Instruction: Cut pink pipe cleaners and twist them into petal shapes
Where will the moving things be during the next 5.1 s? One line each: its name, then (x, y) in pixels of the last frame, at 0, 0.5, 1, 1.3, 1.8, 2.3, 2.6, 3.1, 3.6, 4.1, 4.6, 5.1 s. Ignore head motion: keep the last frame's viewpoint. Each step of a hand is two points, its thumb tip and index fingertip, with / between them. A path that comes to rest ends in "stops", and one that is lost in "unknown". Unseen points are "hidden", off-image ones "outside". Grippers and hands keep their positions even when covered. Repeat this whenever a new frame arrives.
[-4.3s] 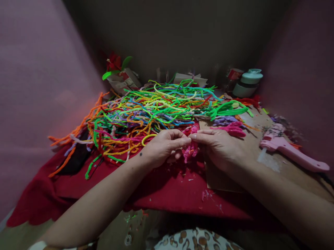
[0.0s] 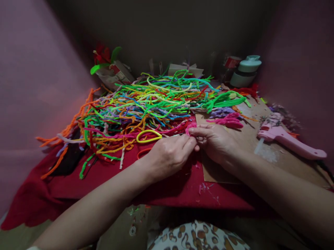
pink pipe cleaner petal: (190, 131) (190, 137) (190, 137) (191, 139) (191, 135) (192, 134) (192, 134) (189, 131) (185, 125) stops
left hand: (190, 149)/(192, 147) (190, 135)/(186, 133) (192, 136)/(187, 137) (193, 137)/(187, 137) (194, 142)/(188, 136) (190, 143)/(189, 144) (191, 138)/(191, 142) (187, 133)/(184, 135) (187, 133)/(184, 133) (188, 136)/(187, 135) (189, 137)/(186, 135) (191, 138)/(190, 132)
right hand: (188, 131)/(194, 135) (187, 130)/(186, 132) (185, 132)/(188, 136) (185, 133)/(188, 136) (189, 127)/(191, 129) (189, 124)/(195, 129) (190, 124)/(193, 129) (188, 128)/(190, 132) (186, 130)/(190, 130) (187, 130)/(190, 131) (186, 132)/(188, 136) (188, 131)/(187, 140)

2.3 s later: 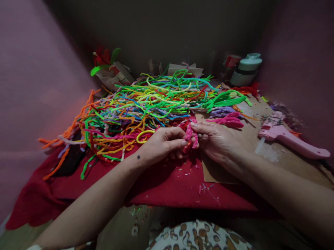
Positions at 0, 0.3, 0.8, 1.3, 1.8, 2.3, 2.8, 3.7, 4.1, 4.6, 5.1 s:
pink pipe cleaner petal: (192, 134) (192, 134) (188, 131) (184, 126) (185, 126) (185, 127) (185, 127) (190, 132) (185, 125) (188, 125) (181, 133)
left hand: (190, 143)/(188, 144) (190, 138)/(191, 143) (187, 133)/(183, 135) (186, 133)/(183, 133) (188, 137)/(186, 136) (188, 138)/(185, 135) (190, 138)/(189, 132) (192, 140)/(188, 145) (191, 137)/(185, 142) (186, 134)/(183, 129) (186, 133)/(184, 135)
right hand: (189, 125)/(194, 130) (189, 124)/(192, 129) (187, 128)/(189, 132) (185, 130)/(189, 131) (187, 130)/(189, 131) (185, 132)/(187, 136) (187, 131)/(186, 140) (190, 123)/(194, 131) (185, 130)/(185, 138) (185, 132)/(190, 141) (181, 142)/(184, 149)

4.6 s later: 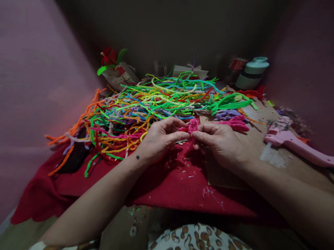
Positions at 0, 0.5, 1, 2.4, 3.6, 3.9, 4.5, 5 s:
pink pipe cleaner petal: (193, 127) (187, 134) (184, 131) (186, 133) (192, 131) (195, 126) (197, 125) (198, 130)
left hand: (192, 136)/(188, 130) (192, 135)/(189, 137) (192, 132)/(187, 136) (189, 136)/(189, 138) (189, 142)/(187, 148) (190, 133)/(186, 141) (196, 137)/(193, 140) (188, 136)/(191, 139)
right hand: (190, 133)/(195, 143) (186, 143)/(188, 150) (187, 138)/(187, 141) (184, 143)/(189, 152) (188, 134)/(195, 146) (191, 128)/(194, 137) (195, 130)/(197, 133) (190, 134)/(195, 142)

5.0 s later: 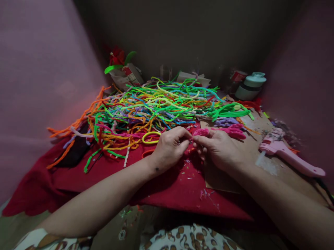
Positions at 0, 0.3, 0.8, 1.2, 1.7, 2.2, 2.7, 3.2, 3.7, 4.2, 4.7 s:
pink pipe cleaner petal: (200, 134) (201, 132) (200, 134) (201, 133) (202, 134) (201, 130) (202, 135) (226, 114) (228, 125) (220, 128) (220, 128)
bent pink pipe cleaner: (121, 135) (121, 135) (121, 135) (121, 135) (121, 135) (121, 135) (121, 135) (121, 135) (121, 135) (121, 135) (136, 136)
left hand: (190, 139)/(193, 142) (191, 135)/(192, 135) (192, 142)/(188, 146) (189, 128)/(189, 139) (192, 141)/(187, 150) (193, 139)/(185, 153) (187, 142)/(189, 142) (214, 119)/(209, 120) (222, 121)/(220, 123) (146, 116)/(149, 116) (135, 138)/(134, 140)
right hand: (192, 137)/(196, 145) (194, 135)/(198, 141) (193, 139)/(200, 145) (196, 135)/(200, 142) (194, 137)/(197, 144) (196, 131)/(194, 138) (193, 135)/(197, 137) (184, 154)/(187, 160) (181, 168)/(184, 174) (180, 180)/(189, 186) (166, 157)/(160, 151)

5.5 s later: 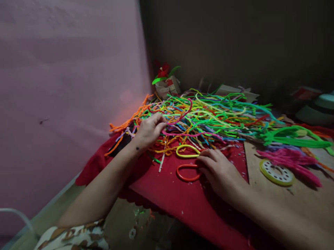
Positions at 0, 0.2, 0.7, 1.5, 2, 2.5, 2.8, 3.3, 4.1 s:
long pink pipe cleaner: (215, 139) (213, 138) (237, 149) (233, 155) (215, 151) (238, 145) (231, 150) (237, 160) (227, 146)
bent pink pipe cleaner: (176, 121) (188, 123) (166, 120) (195, 146) (164, 129) (215, 151) stops
left hand: (165, 123)/(166, 126) (175, 130)/(176, 133) (167, 123)/(167, 126) (195, 148)/(194, 146) (196, 143)/(194, 140) (196, 151)/(201, 154) (195, 151)/(191, 158) (207, 169)/(203, 174) (192, 147)/(189, 147)
right hand: (202, 165)/(195, 162) (201, 145)/(196, 142) (209, 155)/(207, 157) (210, 159)/(209, 160) (203, 155)/(198, 148) (251, 133)/(239, 133) (272, 126)/(258, 125) (293, 124)/(293, 120) (291, 139)/(283, 132)

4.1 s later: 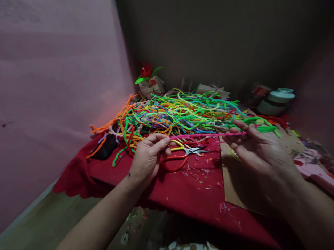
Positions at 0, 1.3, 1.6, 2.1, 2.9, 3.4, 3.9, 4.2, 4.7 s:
long pink pipe cleaner: (201, 136) (196, 150) (201, 159) (205, 142) (212, 143) (213, 149) (245, 176) (248, 192) (249, 189)
left hand: (171, 140)/(169, 140) (146, 133)/(150, 134) (176, 146)/(182, 145) (177, 126)/(181, 130) (176, 137)/(183, 137) (175, 142)/(181, 140) (183, 151)/(186, 154) (197, 137)/(198, 134) (246, 162)/(258, 163)
right hand: (247, 126)/(241, 121) (255, 147)/(267, 172) (245, 149)/(251, 163) (240, 144)/(235, 133) (280, 134)/(265, 131) (285, 135)/(265, 133) (331, 147)/(326, 148) (270, 150)/(280, 169) (253, 159)/(263, 179)

